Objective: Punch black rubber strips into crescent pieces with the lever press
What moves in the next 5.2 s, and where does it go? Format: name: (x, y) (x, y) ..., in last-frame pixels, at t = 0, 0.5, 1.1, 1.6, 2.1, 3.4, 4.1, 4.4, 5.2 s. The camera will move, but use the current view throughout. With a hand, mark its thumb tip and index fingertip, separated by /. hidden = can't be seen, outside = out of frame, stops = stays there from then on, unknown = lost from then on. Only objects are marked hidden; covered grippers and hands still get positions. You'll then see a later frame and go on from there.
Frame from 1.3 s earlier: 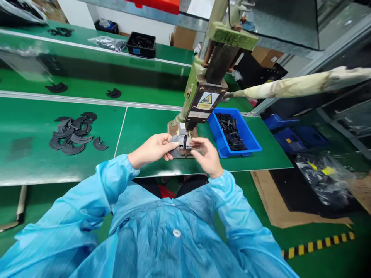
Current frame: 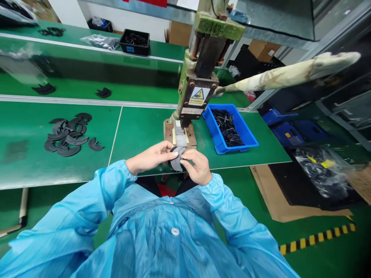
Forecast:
tape-wrapped press lever: (281, 77) (281, 77) (281, 77) (281, 77) (281, 77) (281, 77) (257, 96) (226, 122) (226, 120)
black crescent assembly with strip: (178, 158) (147, 95) (134, 92) stops
black rubber strip: hidden hidden hidden (229, 134) (232, 134) (182, 162) (181, 133) (181, 133) hidden
left hand: (179, 155)/(173, 154) (149, 104)/(145, 107) (154, 127)/(152, 129) (154, 130)/(151, 130) (154, 130)/(151, 131) (184, 169)/(179, 166) (178, 133)/(179, 134) (178, 134)/(180, 134) (103, 147)/(106, 139)
right hand: (181, 162)/(180, 159) (210, 154)/(209, 149) (222, 139)/(222, 135) (229, 135)/(230, 132) (231, 131)/(233, 133) (182, 165)/(181, 163) (296, 89)/(264, 106) (225, 147)/(226, 153) (224, 149)/(225, 151)

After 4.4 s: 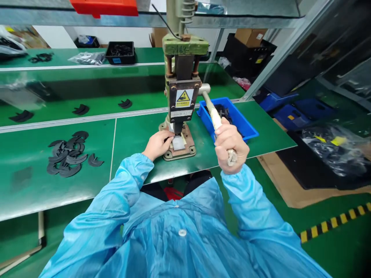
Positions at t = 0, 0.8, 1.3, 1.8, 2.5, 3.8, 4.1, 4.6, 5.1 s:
black crescent piece: (94, 161) (99, 159) (112, 153) (124, 150) (126, 149) (173, 139) stops
left hand: (174, 137)/(176, 137) (103, 162)/(105, 154) (116, 157)/(114, 152) (125, 157)/(126, 154) (131, 149)/(126, 146) (178, 134)/(172, 133) (178, 134)/(173, 133) (178, 135)/(173, 134) (175, 132)/(170, 135)

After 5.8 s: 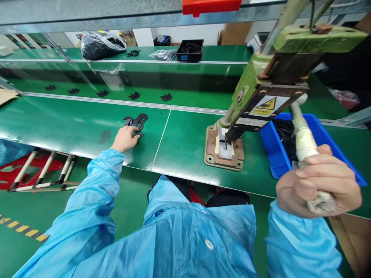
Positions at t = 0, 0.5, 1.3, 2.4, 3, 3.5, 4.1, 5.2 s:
tape-wrapped press lever: (304, 143) (303, 144) (307, 146) (313, 147) (312, 145) outside stops
black rubber strip: (225, 144) (225, 144) (225, 144) (225, 144) (225, 144) (221, 149) (227, 169) (236, 174)
black crescent piece: (223, 141) (223, 141) (223, 141) hidden hidden (218, 149) (220, 167) (232, 166)
black crescent piece: (139, 134) (146, 134) (187, 137) (215, 140) (216, 141) (211, 146) (211, 163) (222, 163)
left hand: (139, 135)/(138, 129) (145, 137)/(143, 132) (188, 143)/(183, 141) (221, 142)/(213, 141) (220, 143)/(217, 144) (220, 146)/(209, 148) (214, 161)/(208, 157) (234, 178)/(229, 175)
right hand: (300, 187)/(303, 186) (297, 184)/(303, 185) (296, 182)/(300, 187) (301, 184)/(299, 187) (306, 184)/(302, 188) (343, 131)/outside (222, 170)/(222, 167) (230, 172)/(230, 170)

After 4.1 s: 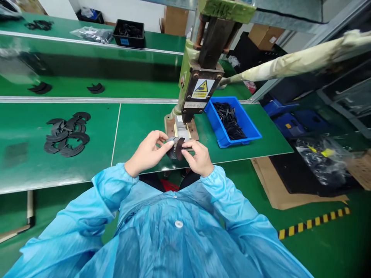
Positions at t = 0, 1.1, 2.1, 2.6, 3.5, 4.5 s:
black rubber strip: (185, 148) (193, 150) (194, 149) (193, 153) hidden hidden
black crescent piece: (180, 148) (194, 145) (193, 148) (193, 152) (143, 87) (143, 87)
black crescent piece: (172, 148) (190, 144) (189, 146) (188, 150) (143, 85) (143, 85)
left hand: (174, 144)/(168, 142) (191, 153)/(187, 153) (186, 145)/(176, 152) (185, 147)/(181, 150) (149, 99)/(145, 98) (157, 132)/(154, 136)
right hand: (182, 151)/(182, 148) (188, 150)/(189, 148) (191, 153)/(190, 149) (191, 155)/(191, 152) (212, 143)/(211, 142) unknown

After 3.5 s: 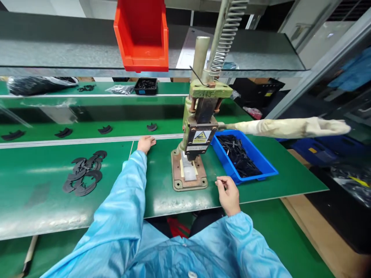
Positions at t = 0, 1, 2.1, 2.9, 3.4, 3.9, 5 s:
tape-wrapped press lever: (281, 128) (281, 128) (281, 128) (281, 128) (281, 128) (267, 149) (227, 158)
black rubber strip: hidden hidden (213, 188) (191, 208) (179, 168) (188, 166) hidden
left hand: (156, 136)/(153, 135) (162, 168)/(159, 171) (177, 189)/(177, 187) (190, 212)/(189, 210) (182, 171)/(177, 166) (186, 166)/(185, 167) (85, 190)/(81, 183)

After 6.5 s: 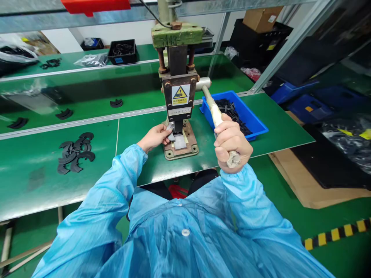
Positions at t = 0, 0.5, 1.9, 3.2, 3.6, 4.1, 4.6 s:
black crescent piece: hidden hidden hidden (104, 144) (161, 134) (169, 132) (170, 133)
left hand: (176, 130)/(168, 133) (180, 133)/(172, 133) (177, 132)/(175, 132) (108, 148)/(102, 150) (165, 135)/(163, 136) (172, 133)/(170, 136) (174, 133)/(171, 136)

